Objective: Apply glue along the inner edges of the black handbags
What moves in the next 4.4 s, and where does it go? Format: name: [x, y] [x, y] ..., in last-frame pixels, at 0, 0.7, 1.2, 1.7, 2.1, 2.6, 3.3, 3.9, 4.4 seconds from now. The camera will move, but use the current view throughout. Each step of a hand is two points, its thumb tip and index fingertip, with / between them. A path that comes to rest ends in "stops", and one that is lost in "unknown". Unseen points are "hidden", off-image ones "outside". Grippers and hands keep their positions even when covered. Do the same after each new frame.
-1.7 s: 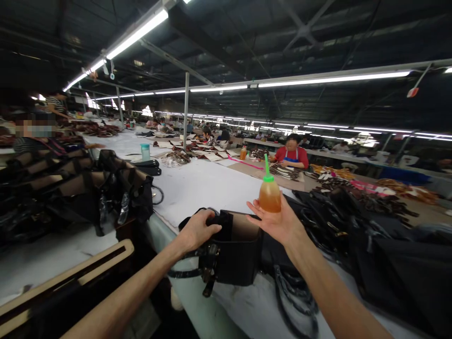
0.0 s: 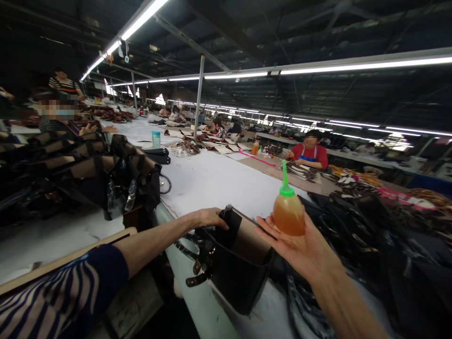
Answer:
black handbag: [237, 258] [184, 281] outside outside outside outside outside outside outside
amber glue bottle with green nozzle: [289, 213] [326, 282] [323, 327] [304, 323] [303, 327] [303, 322] [303, 323] [302, 329] outside
left hand: [228, 231]/[231, 228] [228, 231]/[230, 231] [206, 289]/[208, 290] [206, 304]/[205, 296] [206, 300]/[206, 294] [207, 297]/[208, 294] [210, 290]/[209, 290] stops
right hand: [291, 209]/[277, 209] [326, 272]/[305, 271] outside/[321, 293] [302, 335]/[314, 289] outside/[315, 295] [304, 336]/[314, 292] [303, 334]/[313, 292] [300, 335]/[306, 295] outside/[302, 304]

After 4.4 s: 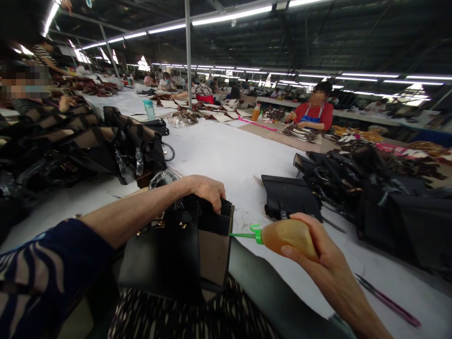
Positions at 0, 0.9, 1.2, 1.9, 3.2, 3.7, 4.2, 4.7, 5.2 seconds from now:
black handbag: [179, 247] [181, 246] [184, 246] [195, 233] [208, 180] [204, 184] [206, 190] [204, 195] [204, 198]
amber glue bottle with green nozzle: [287, 239] [284, 260] [282, 268] [283, 259] hidden [269, 210] [268, 212] stops
left hand: [220, 215]/[219, 216] [221, 213]/[220, 215] [222, 212]/[221, 214] [223, 201]/[223, 204] [234, 185]/[237, 183] [233, 192]/[233, 190] [232, 194]/[231, 194] [231, 198]/[229, 197] [230, 202]/[228, 201]
right hand: [285, 241]/[291, 218] [282, 263]/[285, 236] [279, 272]/[282, 244] [281, 259]/[283, 239] unknown

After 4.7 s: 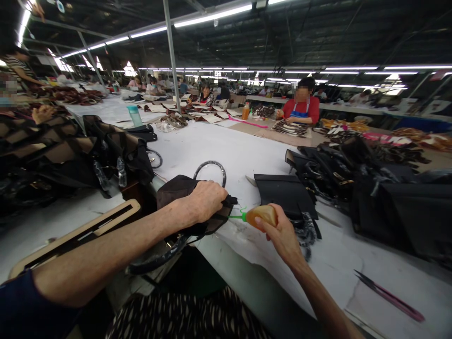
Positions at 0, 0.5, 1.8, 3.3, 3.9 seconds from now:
black handbag: [191, 203] [190, 208] [188, 216] stops
amber glue bottle with green nozzle: [261, 217] [260, 218] [260, 229] [256, 245] [257, 248]
left hand: [220, 204]/[218, 203] [219, 209]/[218, 207] [218, 217]/[216, 215] stops
right hand: [259, 217]/[266, 206] [259, 218]/[265, 208] [258, 226]/[261, 221] [254, 242]/[254, 235] [255, 244]/[252, 243]

